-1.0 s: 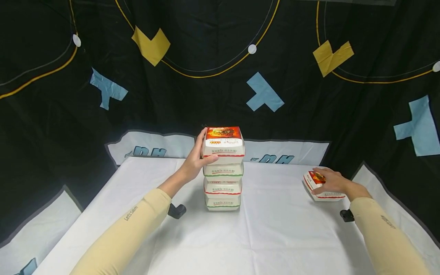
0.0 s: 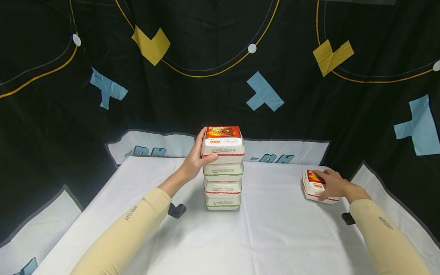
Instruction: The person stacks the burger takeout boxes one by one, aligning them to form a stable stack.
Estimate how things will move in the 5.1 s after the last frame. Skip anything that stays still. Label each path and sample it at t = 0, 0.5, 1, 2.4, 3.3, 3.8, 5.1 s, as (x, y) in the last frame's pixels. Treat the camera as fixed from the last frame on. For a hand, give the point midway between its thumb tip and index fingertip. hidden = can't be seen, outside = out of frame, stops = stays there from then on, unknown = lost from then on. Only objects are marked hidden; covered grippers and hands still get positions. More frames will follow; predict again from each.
white and red burger box: (320, 186) (320, 187) (320, 185) (306, 164) (293, 153) (287, 146) (271, 125)
right hand: (308, 185) (308, 186) (307, 183) (295, 163) (284, 154) (280, 146) (265, 125)

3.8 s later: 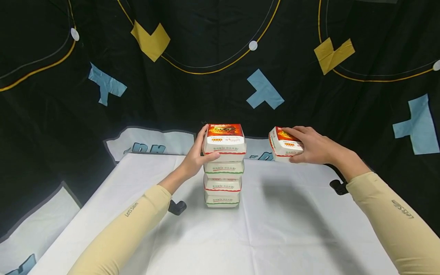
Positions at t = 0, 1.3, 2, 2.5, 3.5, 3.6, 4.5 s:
white and red burger box: (287, 144) (273, 123) (257, 117) (246, 115) (227, 119) stops
right hand: (280, 144) (266, 123) (250, 115) (238, 115) (219, 118) stops

